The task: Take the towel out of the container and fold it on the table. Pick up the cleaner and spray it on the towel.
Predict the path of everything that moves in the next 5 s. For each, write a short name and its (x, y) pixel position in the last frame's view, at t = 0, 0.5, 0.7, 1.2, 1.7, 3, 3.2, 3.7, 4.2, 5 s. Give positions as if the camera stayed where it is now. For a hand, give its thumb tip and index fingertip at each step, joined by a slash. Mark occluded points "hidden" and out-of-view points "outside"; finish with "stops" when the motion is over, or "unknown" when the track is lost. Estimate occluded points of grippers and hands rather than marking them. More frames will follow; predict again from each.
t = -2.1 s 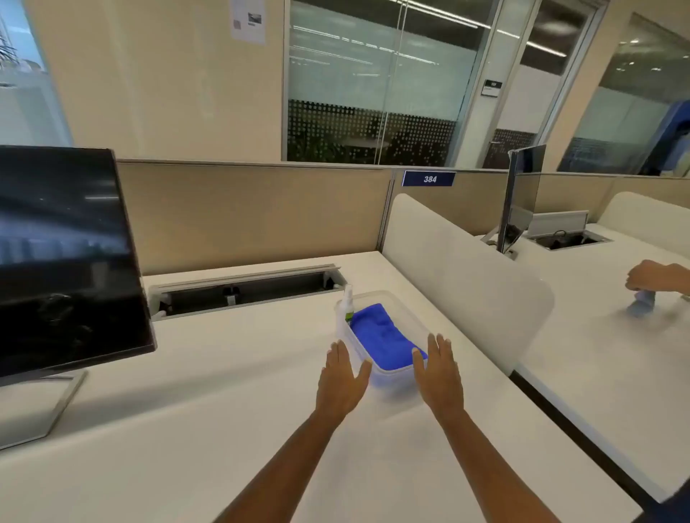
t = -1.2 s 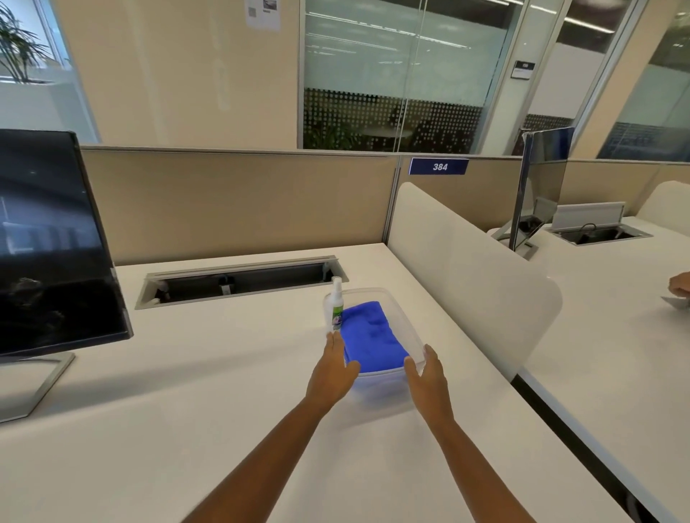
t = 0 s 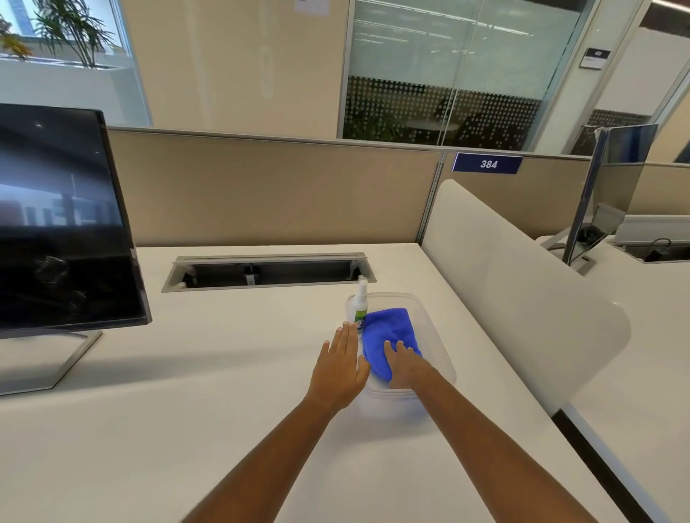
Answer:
blue towel: (390, 340) (422, 326) (424, 302) (317, 344) (277, 400) (280, 414) stops
small white spray bottle: (360, 305) (360, 305) (360, 305) (360, 305) (360, 305) (360, 305) (359, 308) (369, 303) (347, 343) (318, 390)
left hand: (364, 353)/(353, 323) (368, 353)/(351, 322) (354, 347)/(338, 319) (276, 358)/(262, 323) (243, 374)/(242, 351) (360, 343)/(342, 317) (369, 347)/(352, 319) (362, 341)/(341, 316) (322, 314)/(340, 314) (298, 325)/(320, 342)
right hand: (383, 378)/(391, 340) (424, 324)/(417, 298) (427, 297)/(422, 271) (317, 331)/(314, 308) (240, 428)/(265, 384) (369, 313)/(377, 298) (358, 314)/(370, 302) (361, 307)/(372, 300) (343, 326)/(334, 333) (301, 363)/(299, 380)

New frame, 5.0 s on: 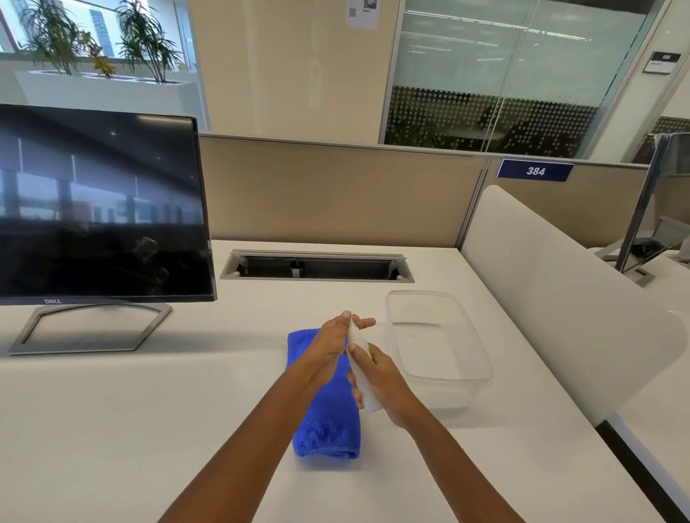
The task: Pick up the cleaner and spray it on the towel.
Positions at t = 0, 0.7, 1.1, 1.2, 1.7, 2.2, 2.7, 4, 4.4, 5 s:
blue towel: (327, 399) (327, 399) (327, 399) (327, 399) (327, 399) (326, 393) (324, 395) (320, 348) (306, 334) (289, 339)
small white spray bottle: (362, 367) (362, 379) (385, 405) (389, 402) (410, 400) (391, 395) (353, 386) (358, 336) (366, 358) (363, 368)
left hand: (345, 310)/(365, 326) (312, 306)/(328, 309) (350, 336)/(345, 358) (367, 352)/(359, 372) (382, 383)/(376, 381) (321, 343)/(313, 326) (317, 356)/(290, 345) (292, 293)/(303, 299) (278, 282)/(292, 290) (256, 288)/(269, 296)
right hand: (347, 342)/(344, 358) (352, 382)/(361, 377) (371, 386)/(373, 386) (378, 380)/(376, 385) (404, 374)/(392, 384) (373, 375)/(382, 342) (345, 382)/(343, 338) (350, 334)/(352, 295) (359, 360)/(360, 323) (346, 356)/(359, 347)

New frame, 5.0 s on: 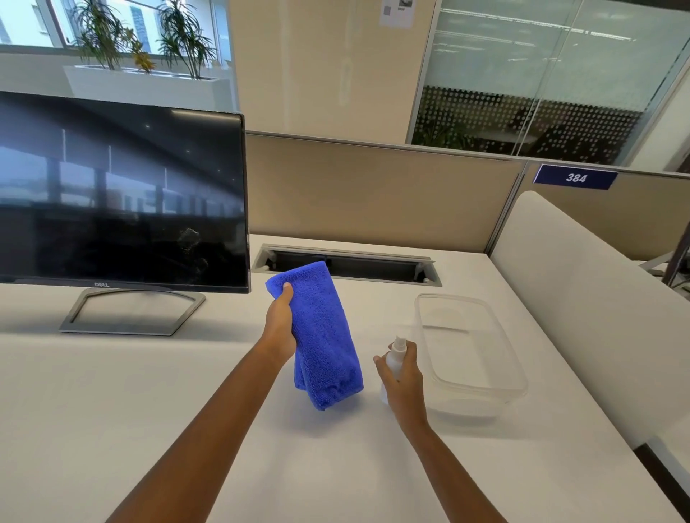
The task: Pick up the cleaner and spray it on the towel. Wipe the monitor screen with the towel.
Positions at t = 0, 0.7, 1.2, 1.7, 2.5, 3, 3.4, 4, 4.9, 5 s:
blue towel: (320, 335) (311, 359) (311, 366) (254, 382) outside outside outside outside outside outside
left hand: (292, 283)/(304, 291) (286, 298)/(297, 307) (291, 301)/(303, 312) (263, 296)/(285, 312) (33, 335)/(25, 301) outside outside outside outside outside
right hand: (376, 356)/(390, 348) (370, 367)/(388, 341) (362, 367)/(362, 341) (294, 323)/(283, 326) (83, 333)/(93, 324) outside outside outside outside outside

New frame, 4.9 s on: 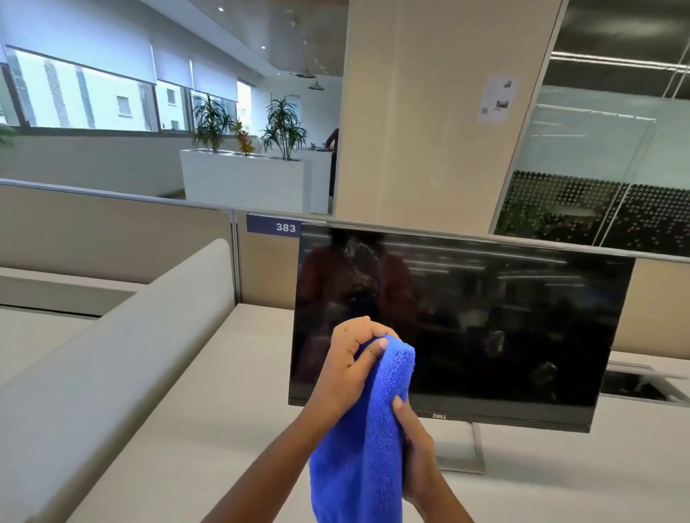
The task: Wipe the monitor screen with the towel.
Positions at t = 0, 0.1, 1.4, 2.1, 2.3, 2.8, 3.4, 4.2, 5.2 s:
blue towel: (367, 437) (362, 431) (365, 275) (357, 278) (357, 282) (349, 346) (369, 295) (345, 379) (395, 284)
left hand: (387, 340)/(403, 348) (388, 336)/(404, 338) (281, 222)/(316, 217) (271, 225)/(309, 221) (272, 221)/(308, 222) (277, 219)/(307, 220) (275, 253)/(309, 243) (265, 285)/(302, 268) (295, 296)/(298, 275)
right hand: (375, 402)/(358, 370) (368, 394)/(361, 363) (317, 248)/(346, 209) (309, 256)/(313, 224) (308, 264)/(309, 232) (303, 352)/(292, 322) (343, 267)/(323, 249) (305, 385)/(290, 357) (363, 255)/(367, 225)

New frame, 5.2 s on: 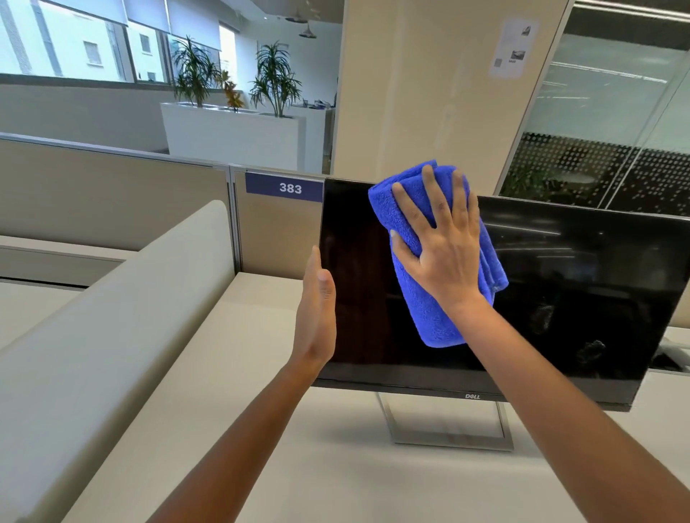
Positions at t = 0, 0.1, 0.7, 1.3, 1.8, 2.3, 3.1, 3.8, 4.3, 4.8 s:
blue towel: (437, 253) (432, 261) (428, 381) (498, 244) (475, 304) (446, 388) (495, 287) (475, 371) (461, 284) (488, 358)
left hand: (325, 268)/(318, 242) (322, 268)/(316, 243) (337, 273)/(316, 239) (421, 224)/(399, 164) (434, 229)/(394, 179) (430, 228)/(397, 175) (442, 224)/(399, 183) (439, 222)/(401, 180) (437, 209)/(402, 180) (440, 218)/(403, 180)
right hand: (398, 218)/(404, 181) (391, 234)/(397, 198) (389, 397)/(361, 375) (454, 218)/(451, 178) (422, 295)/(420, 258) (411, 403)/(384, 381) (454, 264)/(463, 227) (439, 376)/(414, 351) (411, 260)/(410, 224) (450, 360)/(426, 337)

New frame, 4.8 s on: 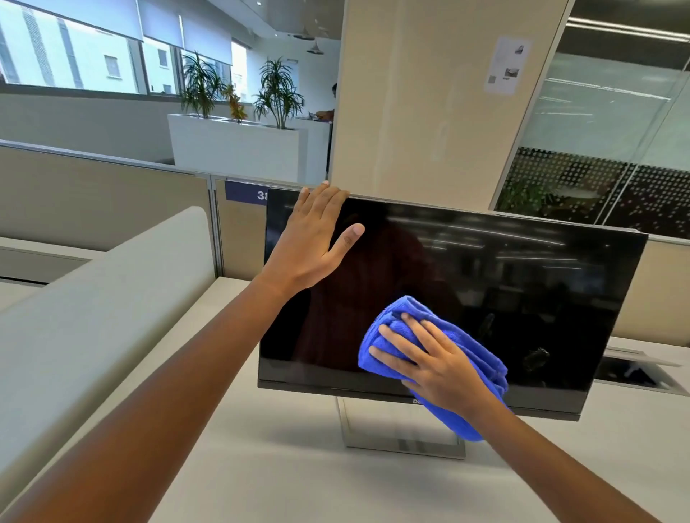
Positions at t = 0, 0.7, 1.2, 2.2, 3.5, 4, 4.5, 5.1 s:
blue towel: (434, 363) (501, 263) (445, 358) (538, 286) (598, 285) (541, 382) (581, 360) (620, 309)
left hand: (363, 225)/(347, 189) (436, 226)/(403, 196) (424, 229)/(404, 198) (508, 236)/(459, 204) (560, 240)/(533, 212) (563, 242)/(539, 213) (557, 242)/(538, 212) (591, 244)/(563, 221)
right hand: (400, 366)/(375, 341) (461, 227)/(470, 189) (403, 357)/(394, 324) (494, 262)/(506, 225) (557, 260)/(559, 225) (498, 391)/(486, 360) (543, 361)/(526, 338) (602, 280)/(626, 248)

